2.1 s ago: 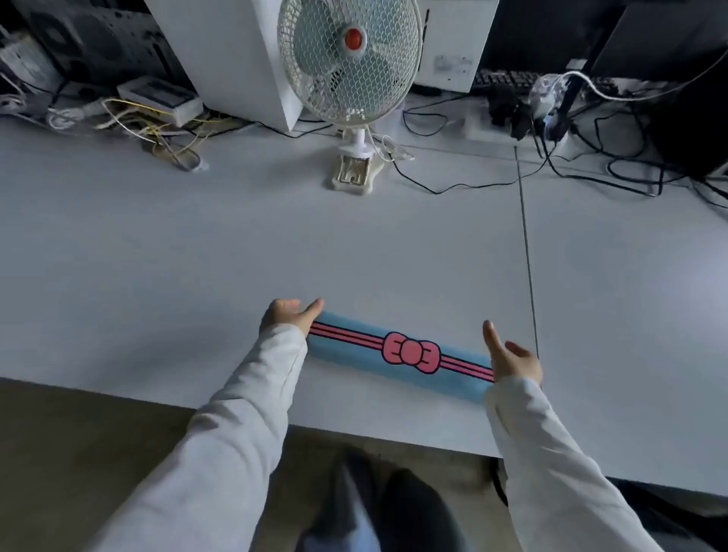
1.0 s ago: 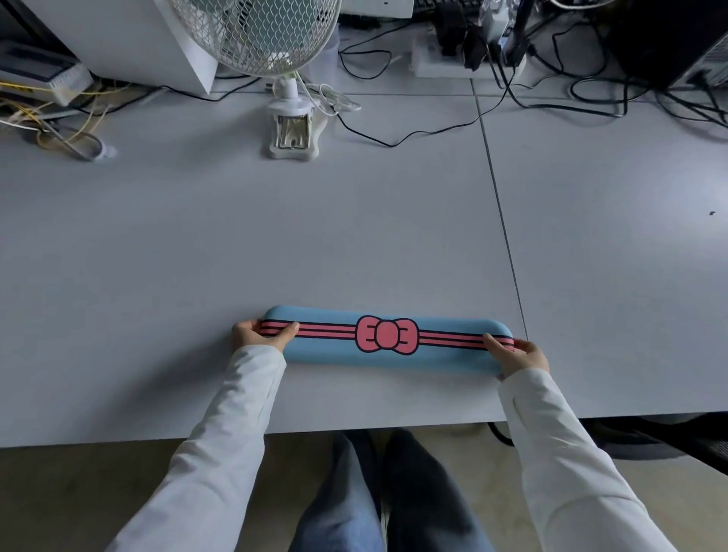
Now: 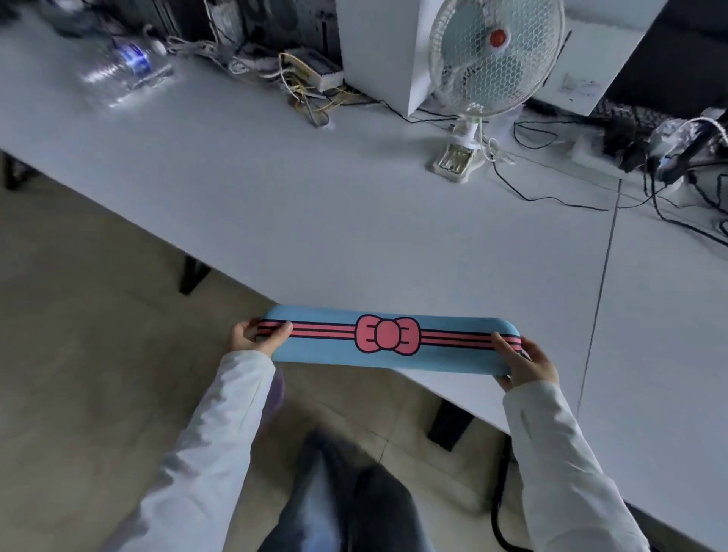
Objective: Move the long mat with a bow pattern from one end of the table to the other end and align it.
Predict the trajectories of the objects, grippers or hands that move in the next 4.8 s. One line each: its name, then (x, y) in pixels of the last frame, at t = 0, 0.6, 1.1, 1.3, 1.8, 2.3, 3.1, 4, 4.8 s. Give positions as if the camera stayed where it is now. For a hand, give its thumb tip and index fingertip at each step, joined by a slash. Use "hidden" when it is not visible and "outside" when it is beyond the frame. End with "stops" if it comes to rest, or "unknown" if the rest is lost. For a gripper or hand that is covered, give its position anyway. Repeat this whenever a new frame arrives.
long blue mat with pink bow: (388, 338) (52, 350) outside outside outside outside outside outside outside
left hand: (289, 323)/(260, 319) outside outside outside outside outside outside outside outside
right hand: (493, 332)/(502, 330) (180, 287)/(193, 279) outside outside outside outside outside outside outside

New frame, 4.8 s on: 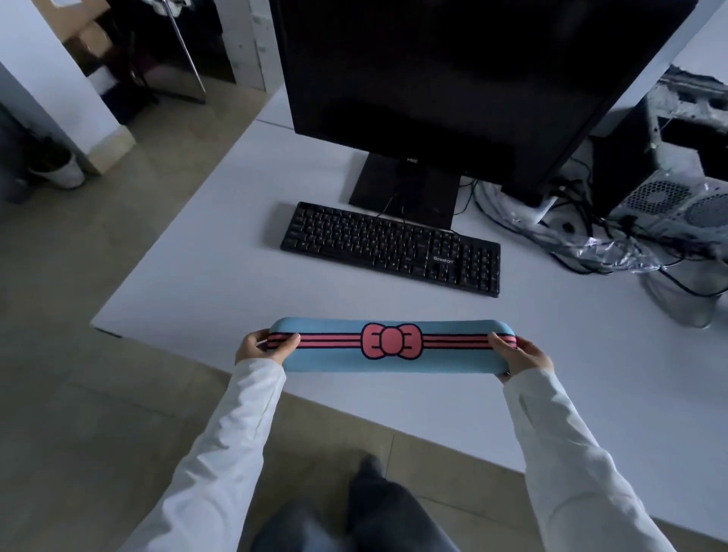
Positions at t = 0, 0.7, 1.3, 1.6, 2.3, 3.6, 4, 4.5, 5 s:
long blue mat with pink bow: (391, 344) (376, 342) (376, 342) (376, 342) (377, 337) (379, 318) stops
left hand: (295, 334)/(276, 332) (289, 325)/(274, 332) (278, 327)/(263, 334) (290, 330)/(272, 337) (294, 320)/(278, 317) (300, 292)/(284, 286) (370, 290)/(370, 288) (367, 305)/(368, 291) (342, 294)/(344, 282)
right hand: (487, 334)/(492, 332) (472, 330)/(469, 341) (480, 334)/(484, 347) (464, 335)/(470, 354) (462, 336)/(473, 341) (467, 336)/(478, 339) (400, 306)/(399, 297) (384, 310)/(395, 294) (420, 319)/(434, 291)

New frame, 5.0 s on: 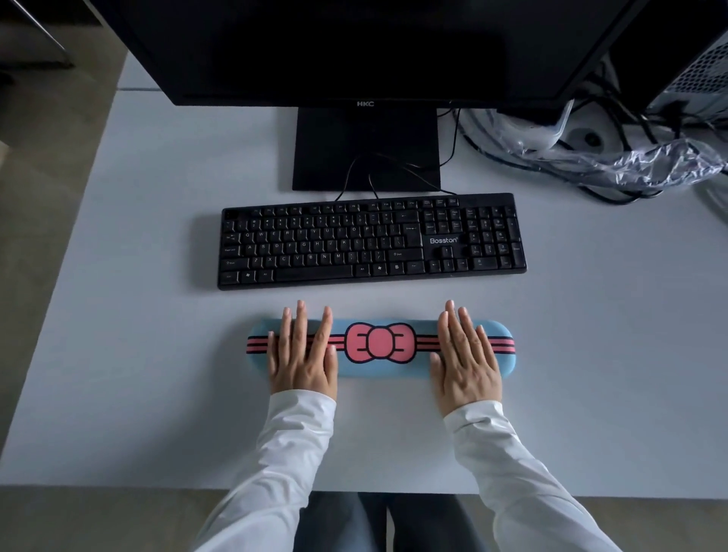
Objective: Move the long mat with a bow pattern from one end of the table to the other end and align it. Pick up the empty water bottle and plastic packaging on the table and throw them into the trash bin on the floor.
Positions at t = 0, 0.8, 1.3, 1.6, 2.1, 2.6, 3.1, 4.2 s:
left hand: (324, 336)/(321, 311) (246, 349)/(214, 330) (415, 353)/(387, 322) (643, 403)/(617, 362) outside outside outside outside
right hand: (437, 341)/(446, 298) (538, 356)/(548, 336) outside outside outside outside outside outside

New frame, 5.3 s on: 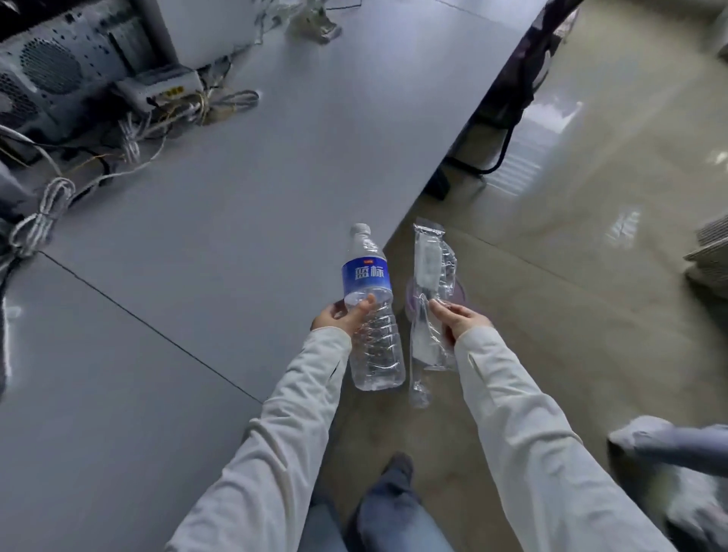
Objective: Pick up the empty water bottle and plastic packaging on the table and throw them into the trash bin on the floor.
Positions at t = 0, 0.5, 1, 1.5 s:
clear water bottle with blue label: (371, 310) (475, 300) (480, 262) (458, 286)
clear plastic packaging: (432, 305) (533, 311) (529, 279) (493, 287)
left hand: (373, 295)/(357, 300) (481, 288)/(459, 294) (487, 251)/(468, 260) (465, 276)/(448, 282)
right hand: (426, 303)/(434, 304) (530, 304)/(528, 312) (528, 270)/(525, 281) (490, 283)/(494, 288)

